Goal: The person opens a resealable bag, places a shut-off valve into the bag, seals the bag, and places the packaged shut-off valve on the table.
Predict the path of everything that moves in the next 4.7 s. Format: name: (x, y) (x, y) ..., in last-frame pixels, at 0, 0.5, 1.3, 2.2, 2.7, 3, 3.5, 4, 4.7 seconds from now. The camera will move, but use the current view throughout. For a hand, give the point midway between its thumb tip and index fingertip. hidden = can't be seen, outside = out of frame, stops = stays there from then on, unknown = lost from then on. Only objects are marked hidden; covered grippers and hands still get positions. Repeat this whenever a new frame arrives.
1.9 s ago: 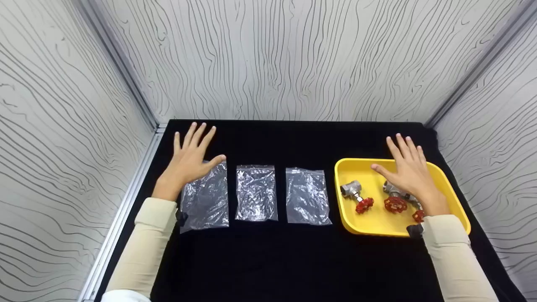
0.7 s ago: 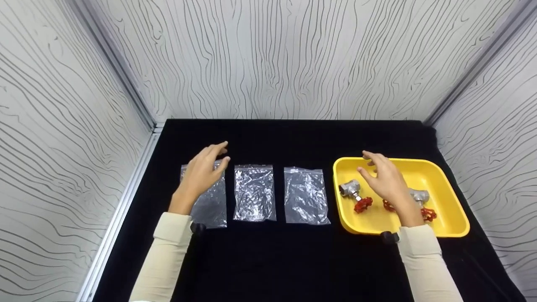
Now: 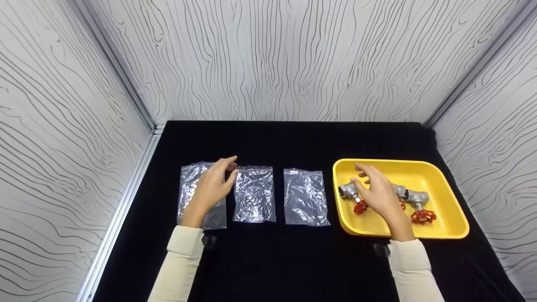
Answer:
clear resealable plastic bag: (305, 197) (305, 197) (305, 197) (305, 197) (305, 197) (302, 197) (298, 203) (297, 207) (294, 205)
left hand: (244, 171) (252, 177) (262, 185) (277, 194) (283, 200) (285, 203) (284, 207) (284, 210) (281, 211)
right hand: (359, 179) (353, 185) (339, 195) (326, 200) (320, 202) (321, 205) (323, 205) (325, 204) (320, 202)

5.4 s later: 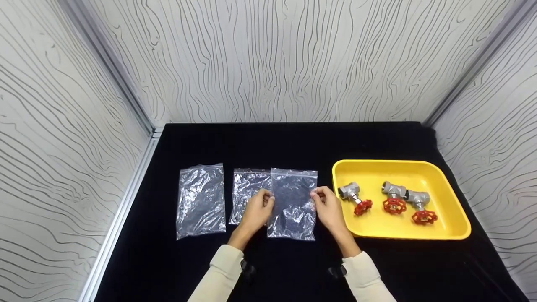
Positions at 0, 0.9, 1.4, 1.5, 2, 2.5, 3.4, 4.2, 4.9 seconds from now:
clear resealable plastic bag: (293, 204) (294, 201) (296, 200) (296, 200) (295, 199) (301, 186) (295, 187) (293, 192) (293, 191)
left hand: (280, 205) (281, 196) (283, 196) (283, 196) (282, 192) (283, 190) (298, 187) (299, 190) (299, 193)
right hand: (318, 200) (320, 197) (322, 193) (322, 193) (323, 193) (325, 191) (309, 200) (306, 198) (300, 201)

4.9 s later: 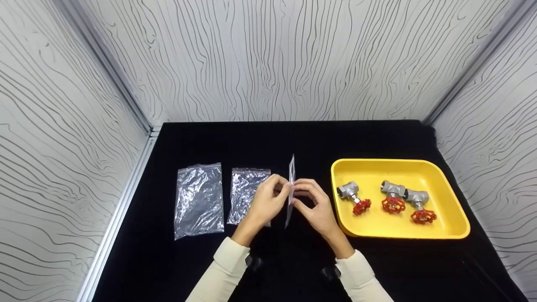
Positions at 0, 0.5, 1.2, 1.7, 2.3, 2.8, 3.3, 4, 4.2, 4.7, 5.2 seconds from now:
clear resealable plastic bag: (291, 191) (290, 189) (278, 186) (277, 191) (276, 197) (278, 200) stops
left hand: (297, 193) (296, 196) (298, 200) (297, 200) (291, 197) (288, 204) (294, 210) (286, 209) stops
right hand: (298, 201) (299, 200) (302, 193) (299, 196) (298, 203) (302, 204) (303, 203) (311, 202) (311, 203) (309, 201) (314, 194)

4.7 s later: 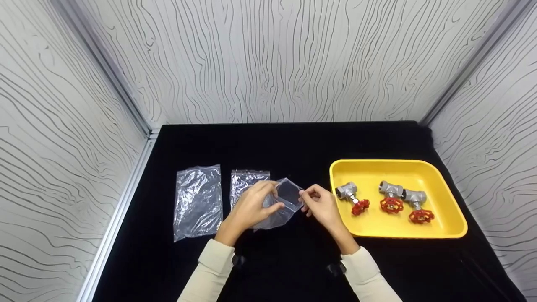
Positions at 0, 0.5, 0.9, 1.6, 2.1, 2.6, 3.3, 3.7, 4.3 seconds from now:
right hand: (308, 202) (313, 195) (322, 190) (339, 183) (348, 182) (353, 183) (352, 189) (351, 197) (352, 198)

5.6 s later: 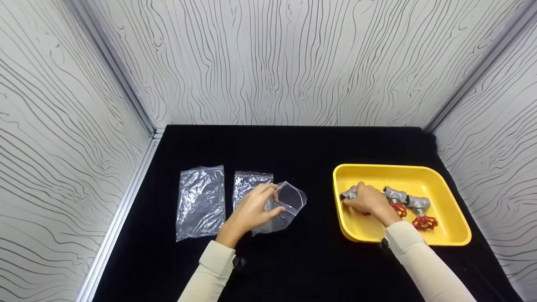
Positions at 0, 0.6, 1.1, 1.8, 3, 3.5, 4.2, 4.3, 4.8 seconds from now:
metal shut-off valve with red handwheel: (357, 200) (358, 199) (361, 194) (362, 192) (351, 191) (342, 188) (331, 189) (329, 189) (323, 191)
right hand: (356, 205) (358, 204) (361, 199) (362, 196) (350, 194) (341, 194) (330, 195) (328, 196) (322, 199)

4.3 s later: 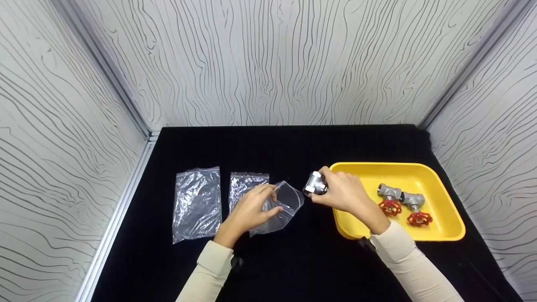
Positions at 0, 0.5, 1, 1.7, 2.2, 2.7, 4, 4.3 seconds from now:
metal shut-off valve with red handwheel: (324, 187) (317, 190) (312, 196) (307, 199) (305, 202) (302, 203) (295, 211) (295, 211)
left hand: (285, 212) (285, 212) (286, 212) (287, 214) (288, 216) (288, 218) (291, 222) (291, 223)
right hand: (323, 194) (317, 198) (311, 204) (305, 208) (304, 211) (302, 214) (306, 220) (303, 221)

